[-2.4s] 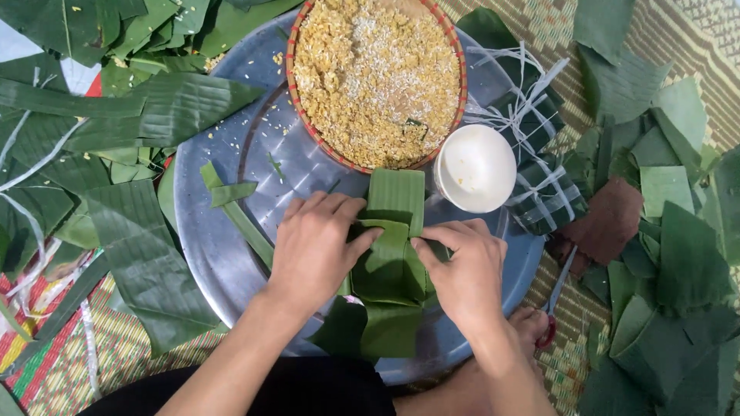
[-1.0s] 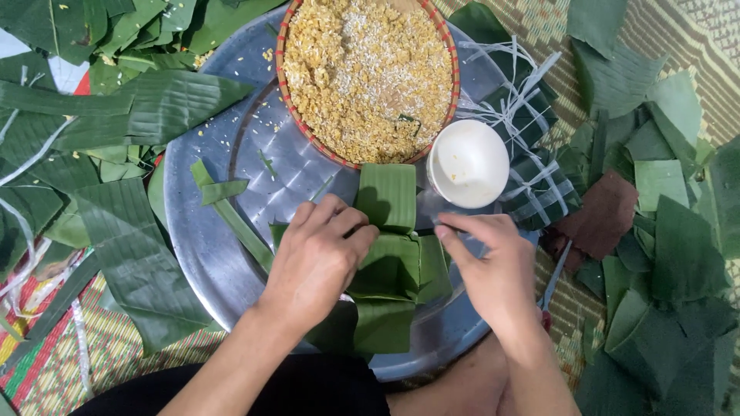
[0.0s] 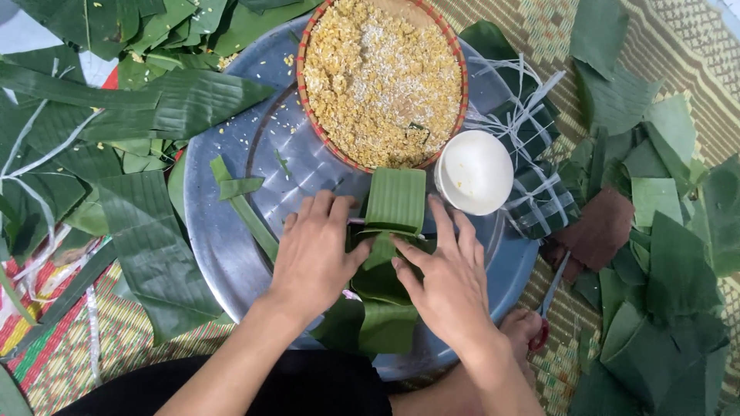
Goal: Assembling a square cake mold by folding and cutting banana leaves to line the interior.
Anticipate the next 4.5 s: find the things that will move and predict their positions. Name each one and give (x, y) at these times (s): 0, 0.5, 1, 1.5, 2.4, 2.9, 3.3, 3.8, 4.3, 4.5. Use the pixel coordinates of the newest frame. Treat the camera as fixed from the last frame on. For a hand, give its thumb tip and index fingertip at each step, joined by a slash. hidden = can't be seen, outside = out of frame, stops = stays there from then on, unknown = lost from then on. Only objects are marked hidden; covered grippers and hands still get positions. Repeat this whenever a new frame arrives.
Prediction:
left hand: (359, 244)/(348, 206) (351, 231)/(340, 216) (356, 235)/(340, 216) (361, 241)/(337, 217) (357, 252)/(342, 239) (356, 252)/(340, 241) (355, 232)/(346, 200) (353, 309)/(350, 308) (349, 295)/(346, 302) (349, 296)/(345, 304)
right hand: (399, 266)/(395, 242) (395, 269)/(394, 247) (403, 270)/(403, 247) (395, 269)/(390, 241) (388, 270)/(379, 237) (406, 277)/(393, 248) (434, 272)/(428, 236) (415, 289)/(401, 255) (418, 305)/(405, 249) (411, 300)/(400, 245)

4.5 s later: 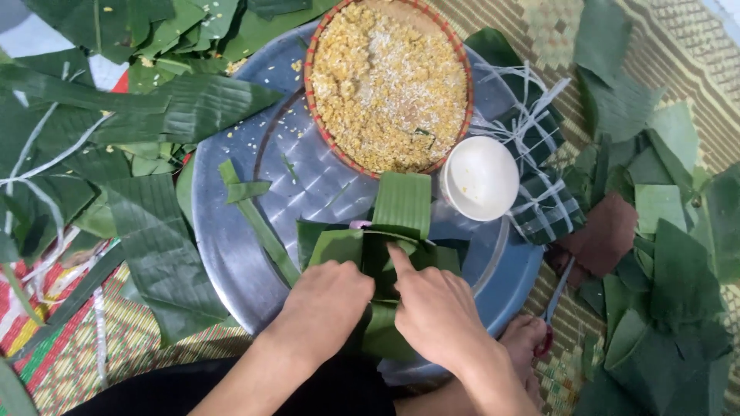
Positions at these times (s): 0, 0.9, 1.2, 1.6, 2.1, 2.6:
folded banana leaf mold liner: (379, 261) (390, 264) (396, 266) (398, 261) (411, 263) (435, 269)
left hand: (352, 298)/(348, 306) (362, 306)/(360, 311) (357, 310)/(362, 302) (385, 302)/(382, 301) (407, 325)/(388, 292) (453, 326)/(419, 261)
right hand: (415, 302)/(403, 247) (420, 243)/(414, 231) (434, 250)/(429, 242) (430, 248)/(431, 248) (462, 257)/(485, 215) (640, 355)/(646, 326)

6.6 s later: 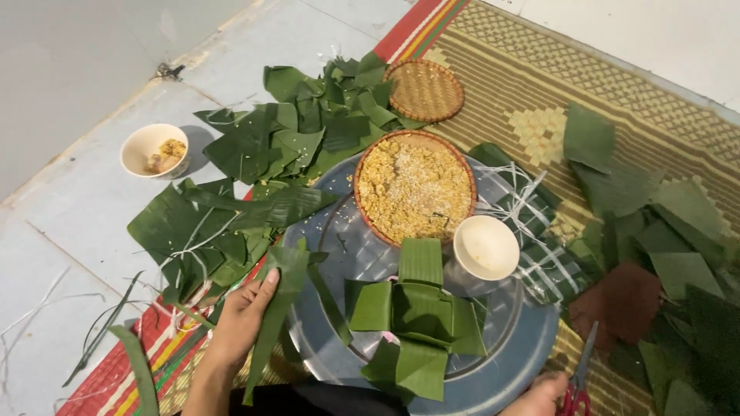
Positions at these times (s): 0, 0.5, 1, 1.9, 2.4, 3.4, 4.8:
dark green banana leaf piece: (281, 303) (281, 298) (296, 241) (258, 295) stops
light green rectangular banana leaf strip: hidden hidden hidden outside (538, 408) (412, 311) (211, 266)
left hand: (272, 276)/(282, 307) (283, 276)/(287, 290) (287, 283)/(291, 275) outside outside/(465, 378) (384, 308)/(371, 301) (193, 318)/(177, 314)

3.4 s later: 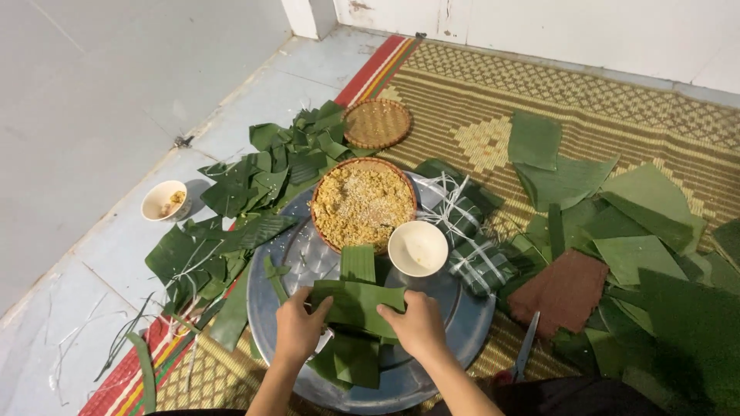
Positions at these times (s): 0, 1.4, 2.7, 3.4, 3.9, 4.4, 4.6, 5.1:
folded banana leaf mold liner: (344, 296) (344, 296) (371, 308) (365, 305) (360, 311) stops
light green rectangular banana leaf strip: (357, 306) (181, 271) (216, 325) stops
left hand: (328, 303)/(319, 299) (164, 310)/(155, 309) (345, 289)/(349, 279) (335, 281)/(334, 269) (342, 321)/(340, 317) (341, 297)/(338, 289) (337, 294)/(335, 289) (335, 286)/(335, 288)
right hand: (384, 310)/(399, 317) (425, 264)/(423, 256) (396, 318)/(402, 304) (392, 314)/(405, 299) (374, 296)/(370, 294) (372, 303)/(370, 303) stops

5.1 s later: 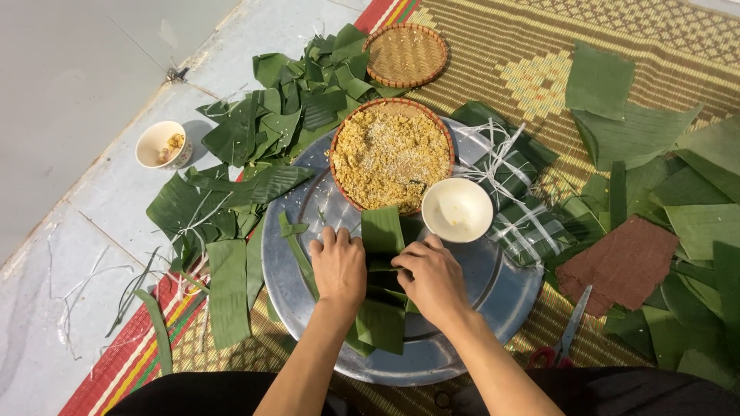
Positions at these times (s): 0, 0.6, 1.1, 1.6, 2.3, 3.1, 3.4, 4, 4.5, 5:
left hand: (355, 248)/(355, 249) (358, 247)/(353, 246) (359, 245)/(355, 245) (350, 250)/(350, 245) (349, 291)/(344, 282) (360, 313)/(360, 306) (364, 315)/(365, 307) (355, 266)/(351, 263) (355, 269)/(357, 268) (362, 263)/(361, 261)
right hand: (400, 268)/(396, 265) (400, 268)/(395, 265) (400, 268)/(396, 265) (400, 269)/(396, 266) (400, 264)/(398, 253) (398, 269)/(386, 246) (398, 275)/(366, 255) (385, 274)/(381, 274) (386, 271)/(382, 276) (387, 273)/(377, 266)

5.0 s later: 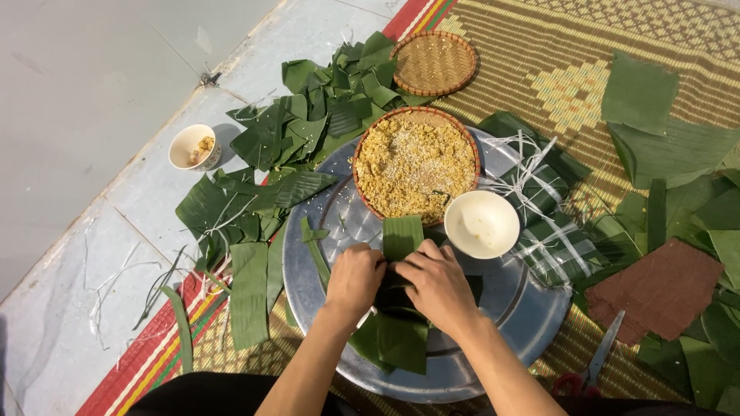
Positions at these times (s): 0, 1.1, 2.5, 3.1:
folded banana leaf mold liner: (394, 294) (398, 295) (410, 278) (408, 277)
left hand: (381, 269)/(380, 267) (384, 273)/(379, 267) (380, 280)/(375, 280) (370, 358)/(363, 337)
right hand: (407, 280)/(397, 272) (404, 265)/(404, 269) (441, 282)/(448, 288) (450, 276)/(452, 274)

